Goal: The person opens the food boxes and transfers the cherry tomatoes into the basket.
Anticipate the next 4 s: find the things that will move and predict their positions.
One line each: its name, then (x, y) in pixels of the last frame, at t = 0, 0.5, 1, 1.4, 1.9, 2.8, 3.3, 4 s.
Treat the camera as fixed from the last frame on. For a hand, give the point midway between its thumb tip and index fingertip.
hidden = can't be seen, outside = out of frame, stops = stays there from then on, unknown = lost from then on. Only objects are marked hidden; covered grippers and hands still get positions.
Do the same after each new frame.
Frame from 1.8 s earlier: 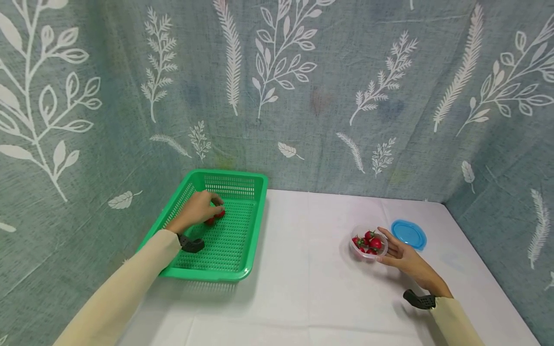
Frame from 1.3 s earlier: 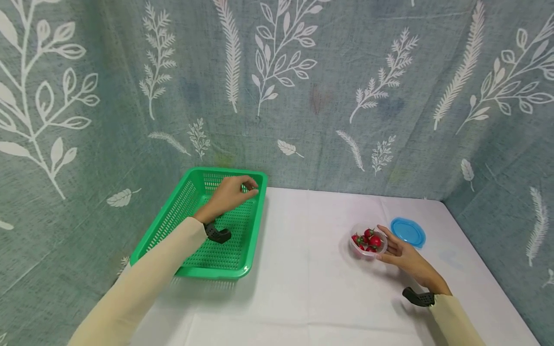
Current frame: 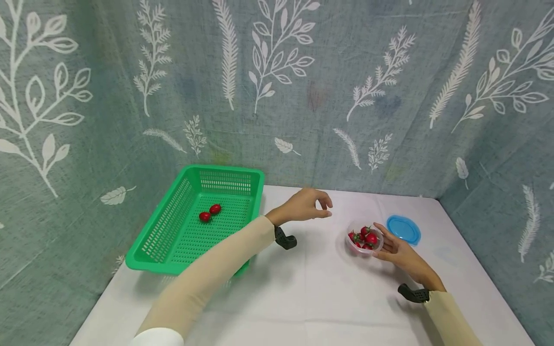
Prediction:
left hand: (320, 212) (343, 226) (355, 234) (359, 240) (360, 237) (364, 241) stops

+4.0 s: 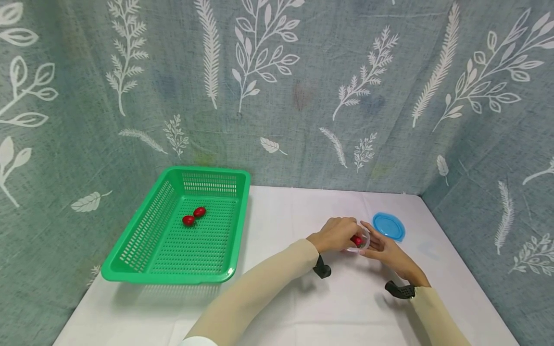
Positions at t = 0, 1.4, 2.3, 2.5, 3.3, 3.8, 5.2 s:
red cherry tomato: (357, 240) (324, 207) (277, 192) (266, 191) (225, 198) (212, 207) (204, 217)
left hand: (350, 243) (317, 211) (271, 198) (260, 195) (220, 202) (205, 211) (199, 216)

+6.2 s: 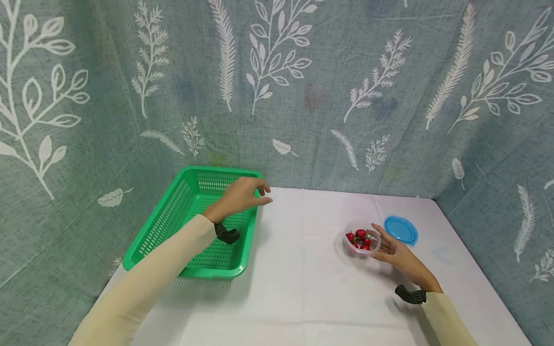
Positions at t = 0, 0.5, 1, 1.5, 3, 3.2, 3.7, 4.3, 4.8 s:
red cherry tomato: (350, 236) (350, 236) (350, 236) hidden (354, 234) (353, 233) (351, 228) (339, 217) (325, 211)
left hand: (261, 198) (301, 210) (331, 222) (346, 234) (347, 239) (348, 237) (345, 232) (334, 221) (320, 215)

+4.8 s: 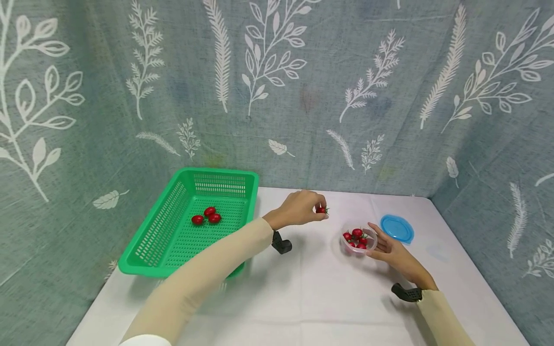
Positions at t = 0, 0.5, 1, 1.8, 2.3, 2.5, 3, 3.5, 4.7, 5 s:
red cherry tomato: (321, 210) (302, 205) (280, 200) (251, 195) (229, 195) (221, 196) (206, 198) (203, 201) (200, 209) (200, 209)
left hand: (316, 215) (296, 210) (275, 205) (246, 198) (224, 198) (217, 198) (203, 200) (200, 205) (203, 194) (224, 188)

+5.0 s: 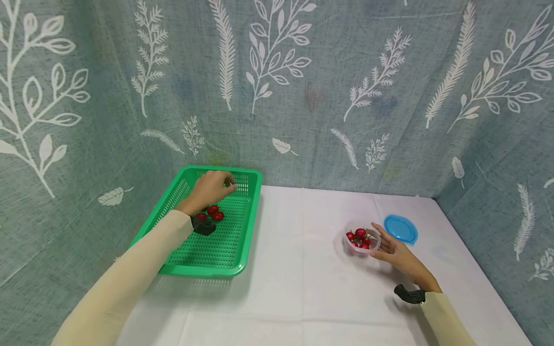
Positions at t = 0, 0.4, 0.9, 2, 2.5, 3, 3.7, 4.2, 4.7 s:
left hand: (227, 186) (260, 188) (299, 198) (344, 235) (349, 233) (352, 234) (352, 233) (352, 229) (349, 225)

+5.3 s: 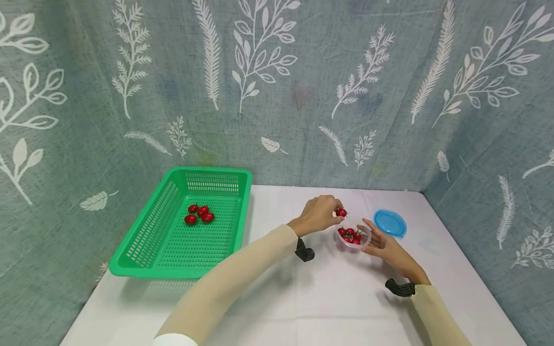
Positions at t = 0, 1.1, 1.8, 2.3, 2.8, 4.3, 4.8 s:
red cherry tomato: (341, 212) (310, 201) (283, 194) (259, 193) (237, 194) (198, 217) (196, 222)
left hand: (332, 215) (302, 205) (274, 197) (251, 195) (230, 197) (193, 218) (188, 225)

